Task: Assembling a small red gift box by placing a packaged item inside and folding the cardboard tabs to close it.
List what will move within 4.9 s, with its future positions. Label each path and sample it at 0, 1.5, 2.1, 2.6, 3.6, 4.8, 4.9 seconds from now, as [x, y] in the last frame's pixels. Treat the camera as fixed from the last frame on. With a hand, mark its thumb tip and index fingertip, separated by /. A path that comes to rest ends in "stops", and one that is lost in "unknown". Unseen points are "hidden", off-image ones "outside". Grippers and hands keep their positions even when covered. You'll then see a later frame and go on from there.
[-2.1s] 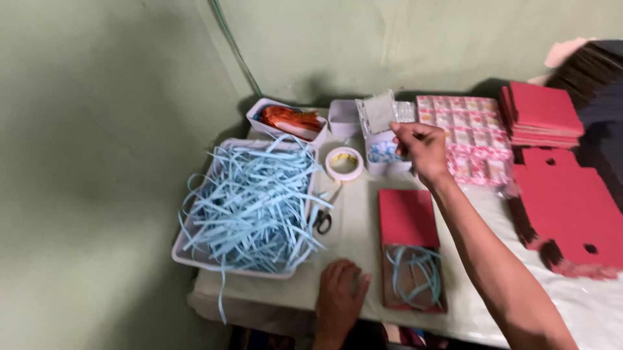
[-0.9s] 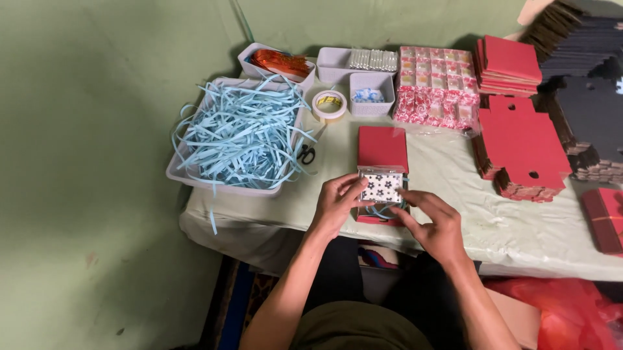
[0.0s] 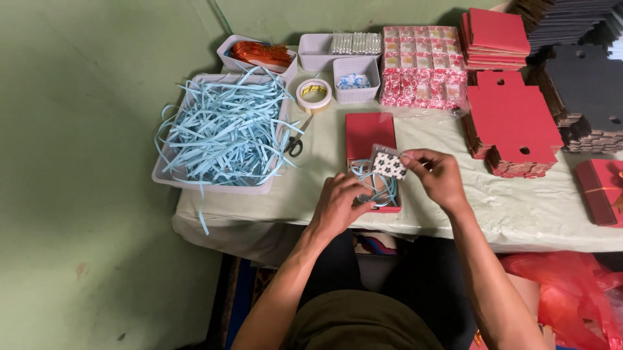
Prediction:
white packet with black flowers: [388, 163] [369, 172] stops
left hand: [371, 204]/[370, 196] [362, 183]/[355, 162] [361, 179]/[357, 167] [366, 196]/[362, 193] [365, 194]/[368, 190] [355, 202]/[355, 204] [355, 200]/[355, 200]
right hand: [400, 160]/[402, 156] [379, 162]/[391, 167] [380, 196]/[380, 191] [381, 188]/[380, 185] [382, 195]/[381, 193] stops

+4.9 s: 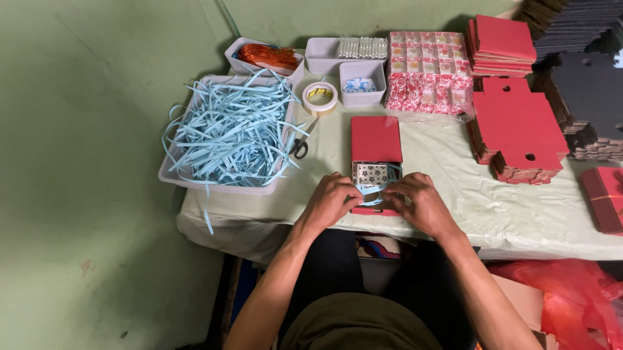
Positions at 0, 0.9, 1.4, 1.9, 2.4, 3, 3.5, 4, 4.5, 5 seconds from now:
small bunch of blue paper strips: [373, 194] [380, 196] [395, 192] [404, 182] [412, 170] [415, 178] [392, 187] [392, 187] [392, 187] [394, 178]
small pink patterned box: hidden hidden hidden hidden hidden [441, 140] [374, 192] stops
left hand: [359, 203]/[358, 203] [365, 204]/[362, 207] [364, 205]/[366, 203] [368, 206]/[365, 206] [368, 211]/[366, 201] [369, 212]/[364, 205] [366, 211]/[362, 205] [372, 202]/[371, 189] [369, 205]/[367, 195] [370, 205]/[365, 193]
right hand: [389, 200]/[386, 194] [388, 202]/[385, 199] [437, 129]/[436, 128] [434, 110]/[432, 116] [427, 107]/[423, 112] [449, 147]/[444, 154] [390, 192]/[390, 195] [384, 197]/[386, 200] [417, 169]/[418, 162] [403, 182]/[406, 171]

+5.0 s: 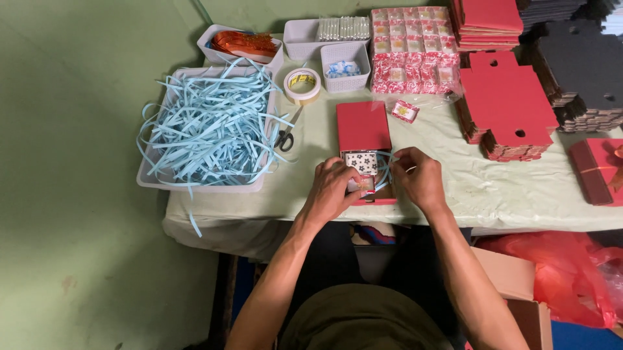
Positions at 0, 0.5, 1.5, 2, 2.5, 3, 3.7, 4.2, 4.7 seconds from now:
small bunch of blue paper strips: [383, 173] [381, 173] [375, 182] [378, 185] [376, 186] [377, 187] [376, 186] [380, 182] [385, 180]
left hand: [361, 194]/[356, 182] [356, 197]/[355, 186] [374, 162]/[379, 158] [385, 144]/[390, 150] [381, 156]/[378, 159] [382, 158]/[378, 162] [383, 155]/[383, 154] [380, 166]/[383, 162] [326, 161]/[323, 155]
right hand: [394, 169]/[396, 157] [390, 161]/[396, 152] [388, 159]/[396, 144] [390, 161]/[408, 135] [388, 160]/[406, 141] [391, 163]/[406, 148] [388, 158]/[397, 154] [394, 158]/[401, 155] [391, 109]/[394, 102]

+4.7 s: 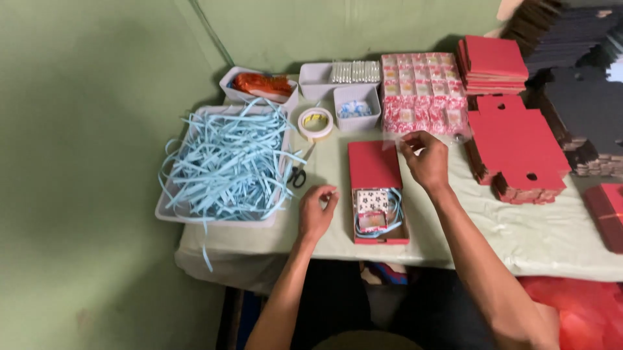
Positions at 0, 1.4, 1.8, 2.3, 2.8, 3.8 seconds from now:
left hand: [336, 194]/[334, 189] [336, 181]/[337, 180] stops
right hand: [402, 146]/[404, 140] [344, 100]/[362, 84] [344, 106]/[367, 94] [349, 106]/[357, 104] [349, 94]/[349, 99] [346, 97]/[347, 91]

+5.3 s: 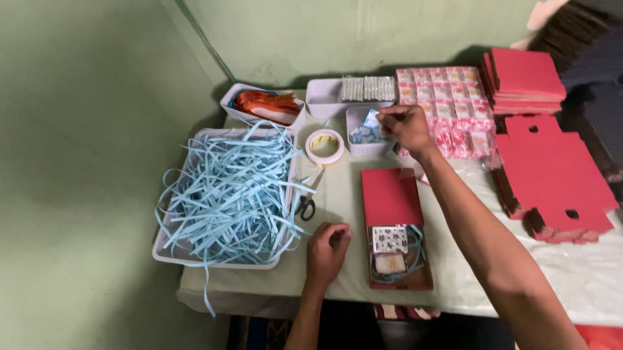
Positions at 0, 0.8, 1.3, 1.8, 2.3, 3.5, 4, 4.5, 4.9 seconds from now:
small bunch of blue paper strips: [414, 256] [414, 256] [414, 256] [414, 256] [412, 261] [402, 278] [399, 279] [400, 281] [402, 284]
small pink patterned box: [390, 263] [394, 271] [394, 279] [393, 281] [394, 290] stops
small blue and white sachet: [372, 120] [413, 266] [410, 272] [410, 274] [413, 277] stops
left hand: [348, 232]/[348, 229] [393, 280]/[394, 275] [395, 294]/[394, 282] [390, 280]/[392, 271] [377, 193]/[360, 170] [379, 203]/[359, 176] stops
right hand: [377, 114]/[377, 114] [419, 257]/[414, 248] [414, 262]/[411, 252] [412, 263]/[416, 250] [397, 269]/[414, 242] [409, 240]/[407, 233] [410, 244]/[414, 231] [410, 241]/[419, 236] [407, 248]/[416, 244]

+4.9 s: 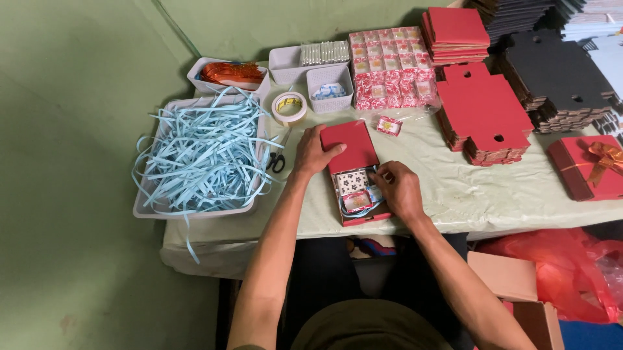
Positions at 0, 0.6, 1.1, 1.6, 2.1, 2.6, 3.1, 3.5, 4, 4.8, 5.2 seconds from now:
left hand: [344, 146]/[324, 126] [373, 161]/[376, 160] [371, 175]/[374, 168] [377, 178]/[373, 169] [382, 178]/[374, 169] [374, 176]/[370, 170] [374, 179]/[370, 175] [374, 177]/[372, 171] [362, 159]/[362, 150] [345, 145]/[332, 128] [345, 146]/[331, 129]
right hand: [372, 179]/[379, 174] [378, 180]/[383, 175] [379, 179]/[390, 174] [381, 179]/[389, 175] [383, 180]/[393, 177] [379, 177]/[387, 172] [378, 175]/[385, 164] [377, 168]/[388, 165] [378, 174]/[385, 166] [380, 176]/[381, 172] [377, 176]/[376, 171]

